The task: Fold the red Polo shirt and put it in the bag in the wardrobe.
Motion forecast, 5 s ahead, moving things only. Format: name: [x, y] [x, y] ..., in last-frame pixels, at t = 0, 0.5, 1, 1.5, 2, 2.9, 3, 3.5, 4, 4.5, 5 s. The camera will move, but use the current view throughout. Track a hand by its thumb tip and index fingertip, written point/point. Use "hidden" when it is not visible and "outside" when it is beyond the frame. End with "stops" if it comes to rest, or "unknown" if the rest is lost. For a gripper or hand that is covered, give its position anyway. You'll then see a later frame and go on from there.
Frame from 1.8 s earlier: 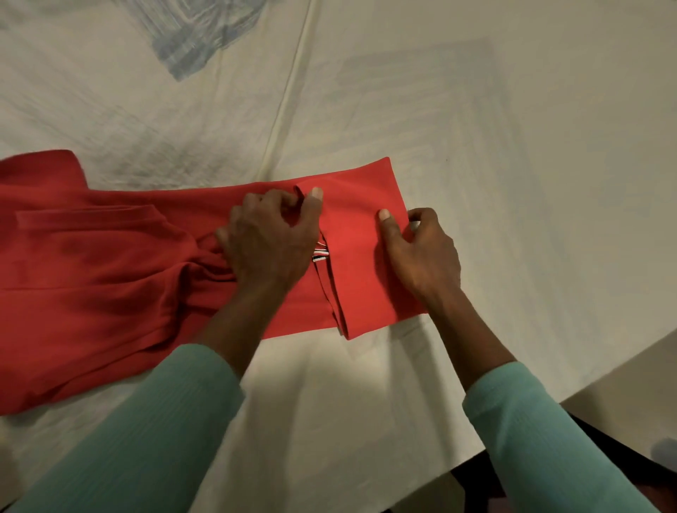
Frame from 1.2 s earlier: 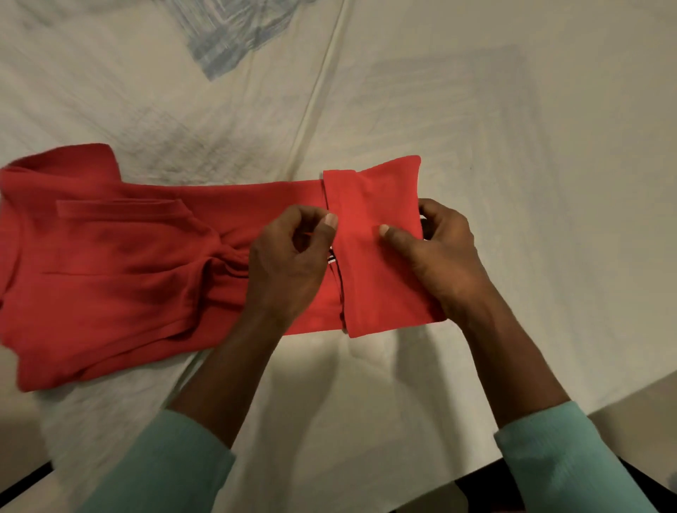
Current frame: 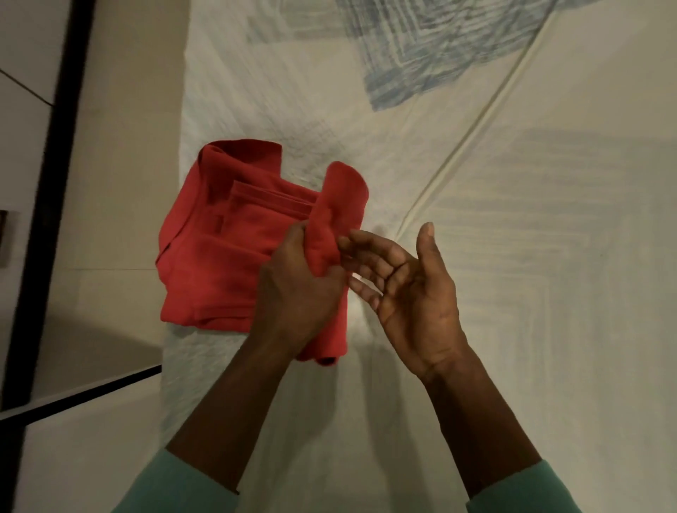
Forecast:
red polo shirt: [259, 243] [232, 234] [230, 142] [336, 245] [346, 247] [341, 240] [342, 241] [341, 243] [342, 243] [341, 245] [340, 219]
left hand: [347, 258]/[336, 231] [187, 228]/[180, 194] [119, 155]/[224, 166] [280, 276]/[279, 262] [295, 256]/[283, 230] [344, 276]/[348, 278] [344, 278]/[348, 280] [344, 277]/[346, 280] [337, 282]/[341, 293] [337, 270]/[326, 277] [327, 231]/[318, 237]
right hand: [428, 230]/[358, 236] [250, 237]/[279, 235] [244, 184]/[231, 144] [368, 308]/[342, 274] [352, 287]/[372, 272] [363, 287]/[354, 276] [369, 288]/[354, 275] [358, 287]/[347, 276] [350, 282]/[347, 281] [356, 278]/[348, 282] [335, 219]/[347, 241]

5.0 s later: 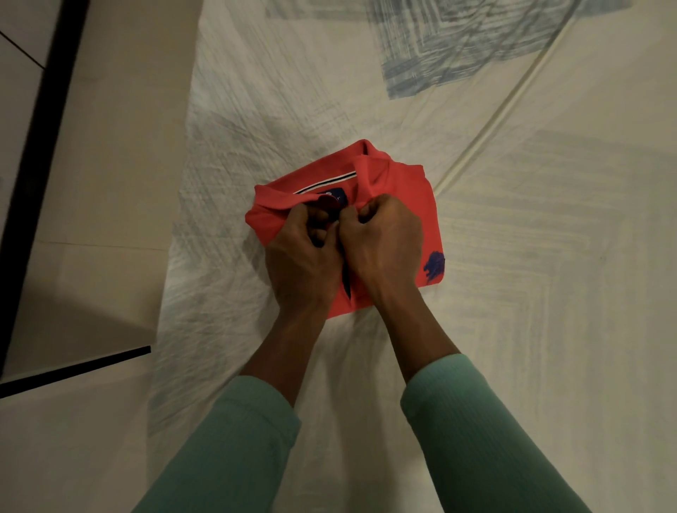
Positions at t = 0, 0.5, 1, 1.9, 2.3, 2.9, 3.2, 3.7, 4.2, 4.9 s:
red polo shirt: [354, 201] [353, 237] [356, 226] [357, 208] [354, 208] [352, 233] [351, 235] [345, 236] stops
left hand: [341, 212]/[330, 218] [343, 211]/[343, 223] [346, 221]/[347, 226] [336, 214]/[331, 227] [332, 213]/[326, 227] [295, 188]/[308, 199] [304, 206]/[310, 202] [302, 208]/[311, 206] [300, 207]/[312, 207] [299, 237]/[286, 245]
right hand: [349, 200]/[359, 225] [352, 207]/[354, 234] [358, 228]/[351, 226] [350, 222]/[346, 230] [351, 226]/[341, 232] [374, 123]/[375, 174] [382, 157]/[378, 150] [369, 160]/[360, 160] [366, 168]/[357, 154] [391, 183]/[391, 210]

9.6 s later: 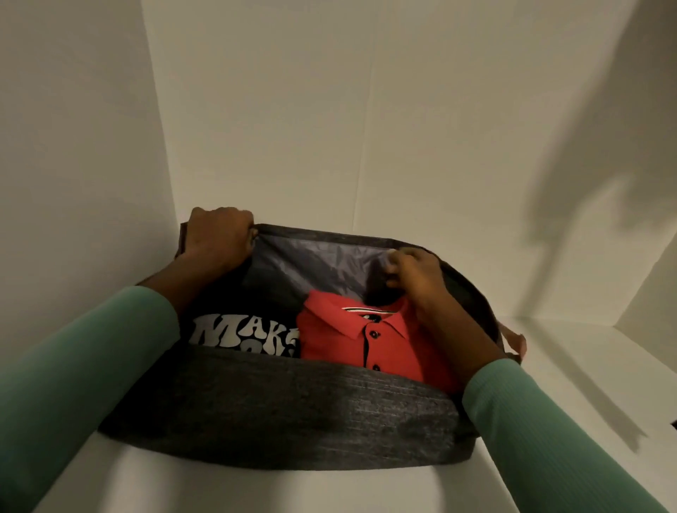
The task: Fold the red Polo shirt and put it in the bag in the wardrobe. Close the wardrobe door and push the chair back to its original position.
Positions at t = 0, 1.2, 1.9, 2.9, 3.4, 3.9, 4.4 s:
dark grey fabric bag: [301, 376] [595, 430] stops
left hand: [252, 227]/[242, 229] outside unknown
right hand: [388, 249]/[384, 257] outside unknown

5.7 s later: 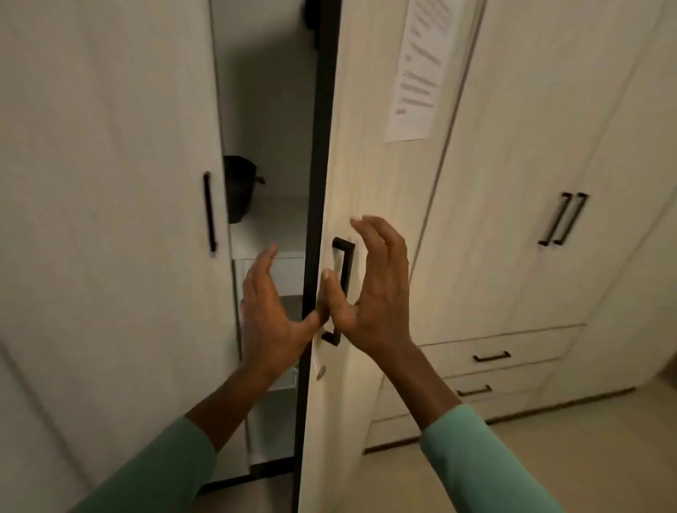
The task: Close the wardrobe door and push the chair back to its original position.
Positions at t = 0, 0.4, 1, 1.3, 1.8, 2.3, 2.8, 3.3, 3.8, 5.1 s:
light wood wardrobe door with paper notice: [381, 201] [325, 171] [296, 177] [305, 193] [305, 193] [305, 193] hidden hidden hidden hidden
left hand: [322, 293]/[265, 246] [230, 228]/[169, 200] [231, 213]/[184, 185] [226, 215]/[186, 188] [323, 361]/[329, 337] outside unknown
right hand: [318, 267]/[344, 219] [239, 210]/[256, 174] [236, 193]/[256, 169] [234, 201]/[256, 173] [356, 382]/[366, 366] outside unknown

